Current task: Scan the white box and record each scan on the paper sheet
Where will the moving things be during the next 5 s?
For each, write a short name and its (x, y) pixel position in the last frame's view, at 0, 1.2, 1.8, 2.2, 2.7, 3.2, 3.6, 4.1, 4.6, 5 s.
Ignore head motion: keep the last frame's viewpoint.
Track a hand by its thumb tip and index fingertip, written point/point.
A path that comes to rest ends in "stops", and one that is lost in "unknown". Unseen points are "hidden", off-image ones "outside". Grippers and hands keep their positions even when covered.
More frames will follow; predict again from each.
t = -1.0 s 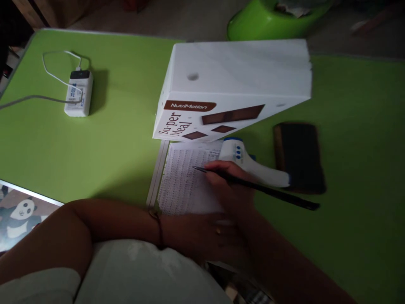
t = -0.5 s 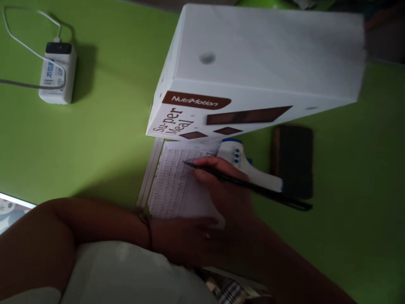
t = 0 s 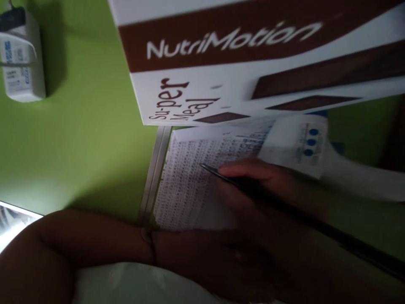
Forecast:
black pen: (304, 220) (331, 209) (296, 200) (291, 199) (290, 199) (297, 198) (295, 202) (303, 201) (299, 199) (288, 200)
left hand: (260, 289)/(272, 288) (252, 286)/(272, 271) (246, 278)/(268, 277) (246, 276)/(263, 273) (243, 274)/(264, 272) (245, 276)/(263, 272) (245, 277)/(263, 271) (246, 277)/(269, 274) (247, 276)/(264, 269) (245, 278)/(268, 272)
right hand: (213, 183)/(208, 176) (209, 170)/(210, 166) (211, 162)/(215, 169) (209, 161)/(211, 169) (208, 163)/(211, 172) (213, 163)/(216, 171) (213, 164)/(216, 174) (217, 162)/(220, 170) (214, 163)/(216, 170) (208, 165)/(209, 171)

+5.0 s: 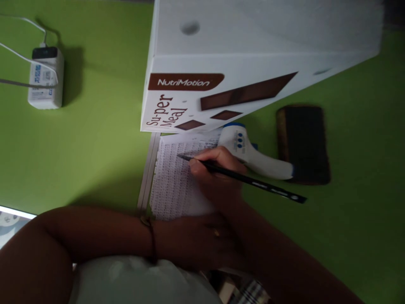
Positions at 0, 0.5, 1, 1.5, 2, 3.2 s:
black pen: (242, 178) (244, 177) (246, 179) (250, 178) (242, 179) (252, 179)

